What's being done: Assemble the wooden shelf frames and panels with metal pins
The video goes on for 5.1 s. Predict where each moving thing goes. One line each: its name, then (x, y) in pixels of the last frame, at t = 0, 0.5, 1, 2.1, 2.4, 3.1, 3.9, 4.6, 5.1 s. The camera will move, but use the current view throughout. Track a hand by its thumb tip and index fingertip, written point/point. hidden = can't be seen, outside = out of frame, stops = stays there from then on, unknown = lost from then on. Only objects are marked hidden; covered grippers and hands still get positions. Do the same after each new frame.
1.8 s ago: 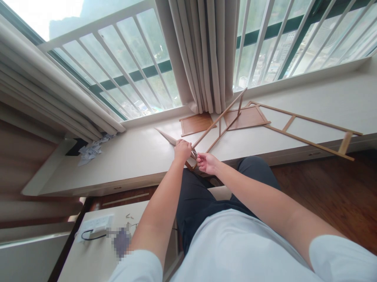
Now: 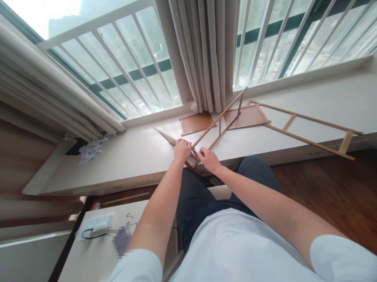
left hand: (190, 142)/(191, 146) (189, 142)/(191, 148) (190, 142)/(191, 148) (190, 142)/(191, 147) (190, 142)/(191, 147) (190, 142)/(191, 147) (190, 142)/(191, 148) (160, 153)/(165, 152) (183, 174)/(181, 170)

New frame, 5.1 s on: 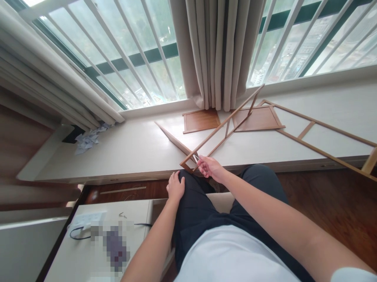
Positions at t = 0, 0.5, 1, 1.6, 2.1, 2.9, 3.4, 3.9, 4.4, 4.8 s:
left hand: (182, 178)/(180, 172) (185, 194)/(191, 184) (181, 204)/(193, 197) (172, 203)/(183, 193) (172, 196)/(181, 187) (176, 197)/(182, 186) (178, 185)/(180, 183) (176, 182)/(179, 184) (178, 166)/(180, 161) (189, 148)/(193, 147)
right hand: (198, 155)/(198, 164) (219, 174)/(222, 178) (258, 195)/(245, 190) (272, 194)/(255, 186) (287, 193)/(270, 180) (282, 193)/(269, 183) (272, 175)/(265, 173) (256, 166)/(259, 172) (217, 168)/(216, 167) (202, 163)/(204, 159)

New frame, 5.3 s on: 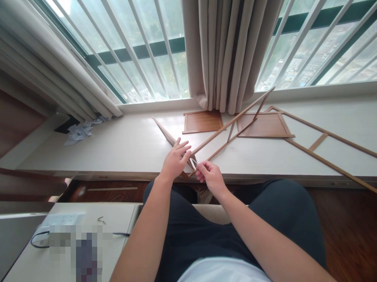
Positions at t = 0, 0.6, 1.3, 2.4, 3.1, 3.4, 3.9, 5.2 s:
left hand: (190, 151)/(193, 148) (189, 151)/(193, 149) (187, 151)/(193, 152) (187, 151)/(193, 153) (189, 151)/(192, 156) stops
right hand: (197, 163)/(197, 170) (198, 165)/(198, 174) (197, 161)/(190, 174) (196, 168)/(196, 165) (198, 163)/(196, 171) (199, 164)/(199, 173) stops

